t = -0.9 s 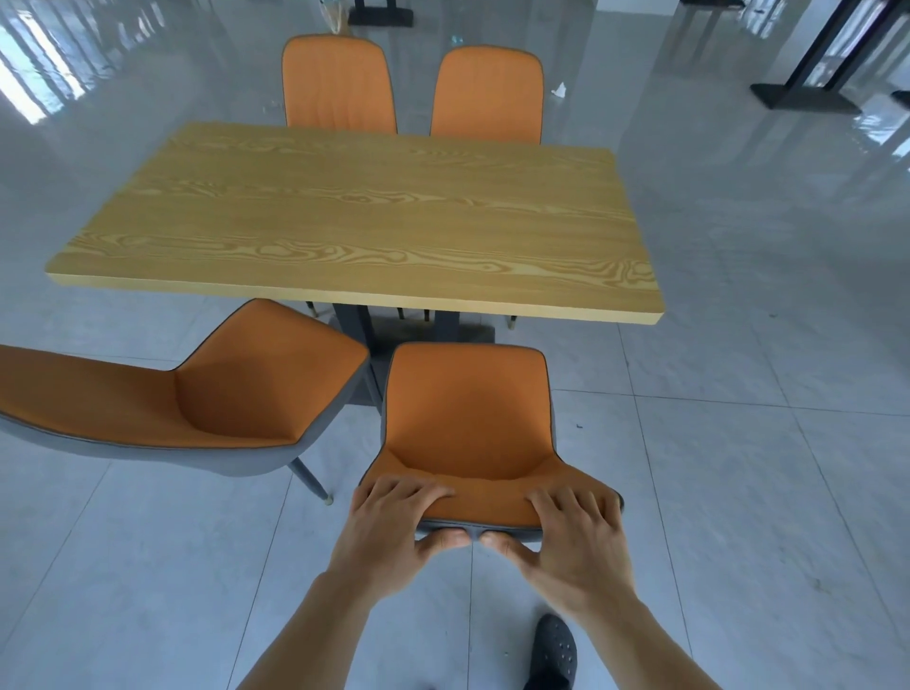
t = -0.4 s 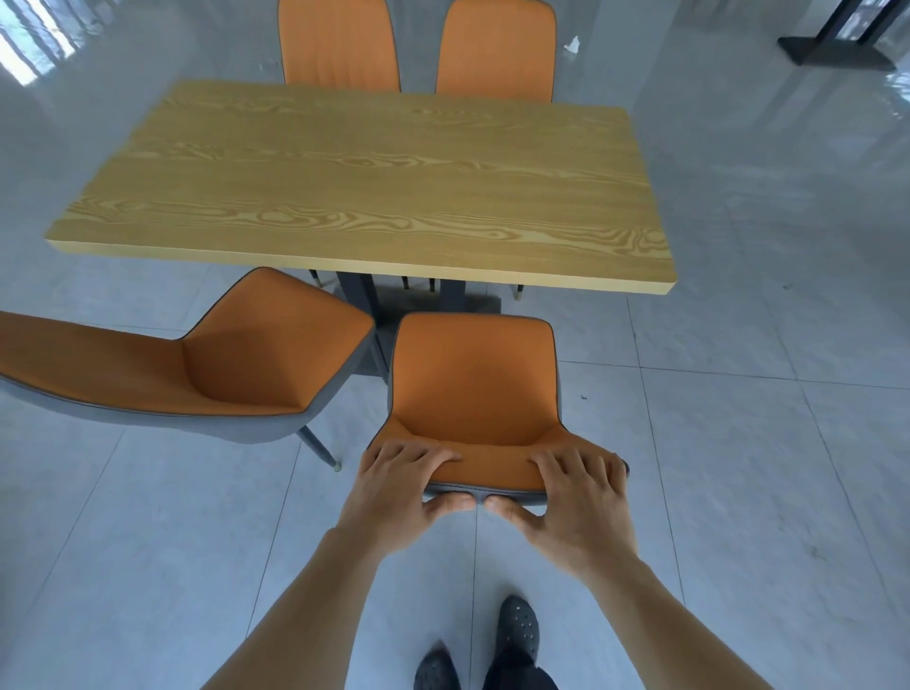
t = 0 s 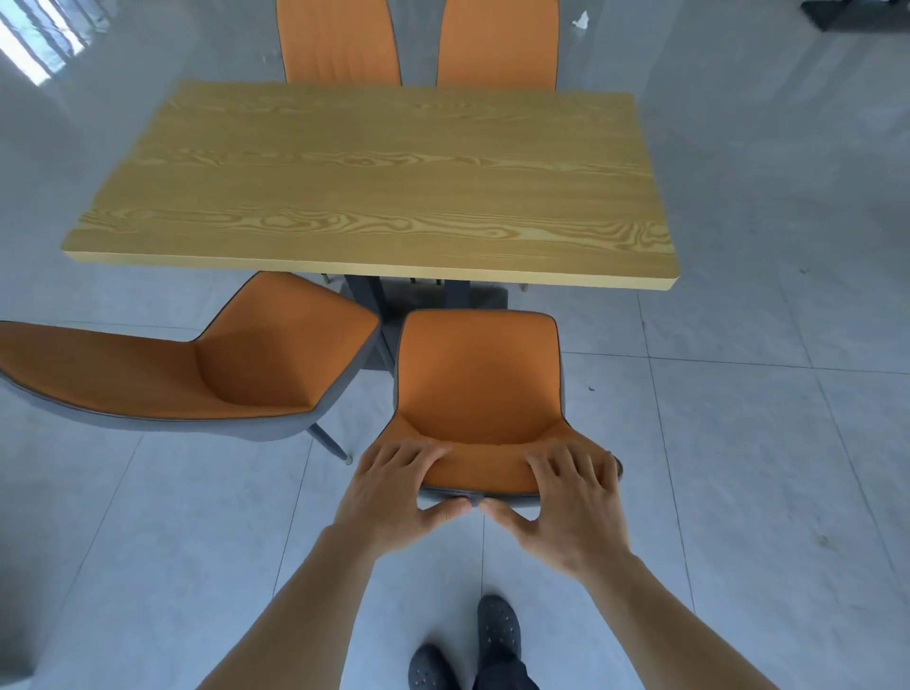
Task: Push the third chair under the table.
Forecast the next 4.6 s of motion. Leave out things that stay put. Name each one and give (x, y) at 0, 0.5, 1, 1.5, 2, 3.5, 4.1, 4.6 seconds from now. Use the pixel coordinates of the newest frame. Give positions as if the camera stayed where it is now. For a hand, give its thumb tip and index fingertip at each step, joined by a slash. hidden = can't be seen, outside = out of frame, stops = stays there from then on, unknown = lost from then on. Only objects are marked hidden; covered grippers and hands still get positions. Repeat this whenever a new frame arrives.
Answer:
orange chair with grey shell: (263, 366) (263, 366) (263, 366) (240, 363) (236, 367) (184, 371) (147, 366) (92, 364)
left hand: (469, 498)/(451, 445) (272, 406)/(276, 357) outside/(26, 309) outside/(42, 340) (38, 409)/(63, 381) (65, 429)/(87, 402) (69, 431)/(88, 404) (53, 431)/(87, 387)
right hand: (486, 500)/(523, 459) (312, 422)/(376, 374) (0, 384)/(119, 349) (12, 395)/(105, 376) (60, 418)/(148, 388) (88, 434)/(169, 403) (89, 435)/(168, 404) (74, 438)/(168, 396)

